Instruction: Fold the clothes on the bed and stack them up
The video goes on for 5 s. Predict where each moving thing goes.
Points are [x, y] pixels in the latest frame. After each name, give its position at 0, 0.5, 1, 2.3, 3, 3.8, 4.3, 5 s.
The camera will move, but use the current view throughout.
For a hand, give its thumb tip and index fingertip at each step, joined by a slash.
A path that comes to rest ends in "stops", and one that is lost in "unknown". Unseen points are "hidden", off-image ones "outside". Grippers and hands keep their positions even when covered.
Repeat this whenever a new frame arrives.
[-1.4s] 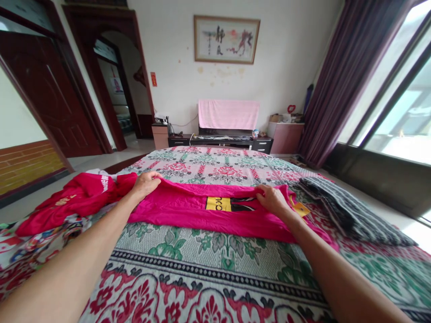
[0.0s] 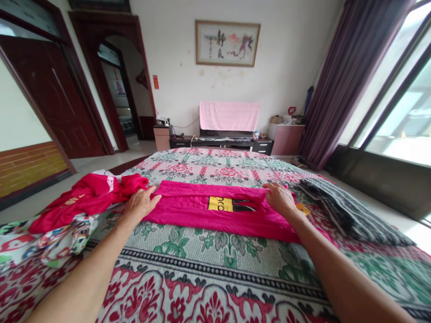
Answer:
magenta T-shirt with yellow print: [220, 209] [220, 210] [221, 210] [225, 209] [224, 210] [222, 211] [242, 211] [257, 212]
left hand: [158, 195]/[154, 190] [158, 199]/[158, 195] [151, 199]/[149, 197] [148, 204]/[149, 205] [148, 203]/[146, 206] [146, 210]/[141, 209] [171, 203]/[169, 205] [187, 210]/[187, 204]
right hand: [270, 192]/[263, 188] [272, 196]/[270, 191] [271, 196]/[270, 193] [179, 186]/[179, 182] [176, 182]/[177, 177] unknown

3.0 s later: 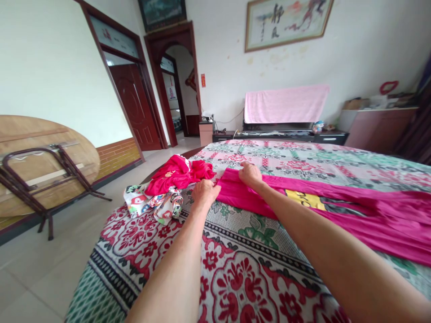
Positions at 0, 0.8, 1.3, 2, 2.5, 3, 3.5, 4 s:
magenta T-shirt with yellow print: [310, 208] [312, 209] [351, 214] [376, 220] [379, 220] [380, 222] [392, 221] [382, 220]
left hand: [219, 187]/[215, 190] [217, 194]/[211, 192] [248, 190]/[244, 191] [265, 199]/[261, 194] [273, 202]/[263, 192] [270, 211]/[268, 190] [274, 203]/[268, 202] [262, 211]/[270, 203]

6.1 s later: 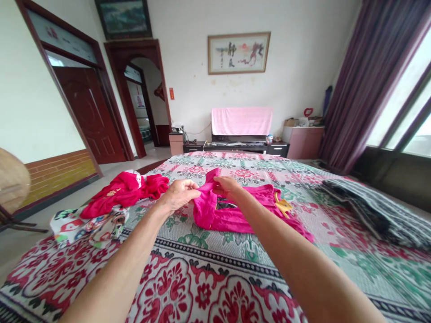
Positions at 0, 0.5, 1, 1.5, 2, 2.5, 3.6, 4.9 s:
magenta T-shirt with yellow print: [245, 208] [262, 212] [258, 212] [262, 214] [262, 211] [263, 211] [228, 210] [237, 211]
left hand: [201, 195]/[199, 193] [263, 207]/[266, 205] [230, 197]/[230, 197] [252, 209]/[249, 206] [283, 242]/[277, 226] [268, 214]/[271, 215] [193, 205]/[193, 200] [210, 215]/[208, 206]
right hand: [214, 179]/[213, 179] [260, 186]/[265, 187] [270, 193]/[269, 190] [272, 200]/[264, 192] [271, 198]/[265, 189] [273, 195]/[266, 187] [242, 190]/[234, 188] [271, 192]/[271, 194]

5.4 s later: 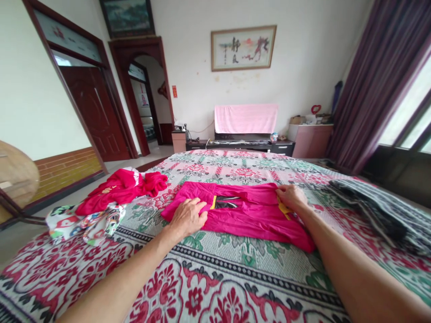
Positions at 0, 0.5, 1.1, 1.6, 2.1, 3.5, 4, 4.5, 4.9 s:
left hand: [205, 212]/[206, 203] [175, 213]/[176, 207] [166, 215]/[168, 215] [159, 214]/[158, 215] [160, 216]/[154, 218] [161, 217]/[152, 220] [161, 219]/[152, 219] [167, 207]/[165, 206] [204, 207]/[203, 206]
right hand: [278, 191]/[276, 193] [243, 181]/[237, 179] [194, 183]/[193, 183] [187, 180]/[187, 182] [195, 182]/[193, 181] [189, 186]/[190, 185] unknown

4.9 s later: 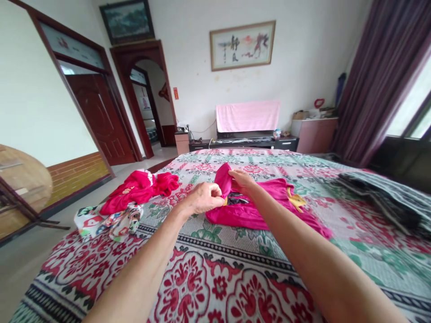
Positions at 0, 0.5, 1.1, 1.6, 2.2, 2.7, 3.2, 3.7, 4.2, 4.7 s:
magenta T-shirt with yellow print: [256, 205] [269, 205] [262, 205] [259, 205] [257, 206] stops
left hand: [221, 203]/[219, 202] [241, 213]/[239, 214] [231, 209]/[223, 197] [225, 204]/[220, 194] [219, 200]/[212, 212] [228, 197]/[226, 192] [249, 198]/[243, 197] [247, 199]/[245, 200] [247, 197]/[243, 202] [237, 190]/[236, 195]

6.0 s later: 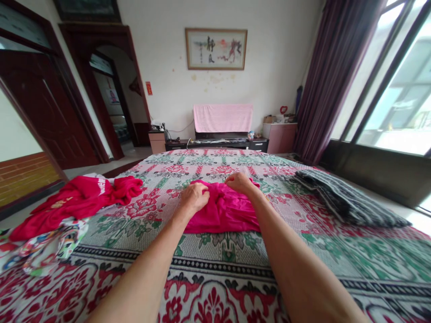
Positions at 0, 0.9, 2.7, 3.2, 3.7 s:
left hand: [207, 193]/[209, 192] [212, 201]/[211, 194] [237, 205]/[239, 210] [255, 211]/[263, 214] [257, 209]/[264, 210]
right hand: [231, 185]/[225, 187] [257, 208]/[263, 209] [270, 206]/[271, 211] [276, 213]/[270, 213] [276, 213]/[279, 220]

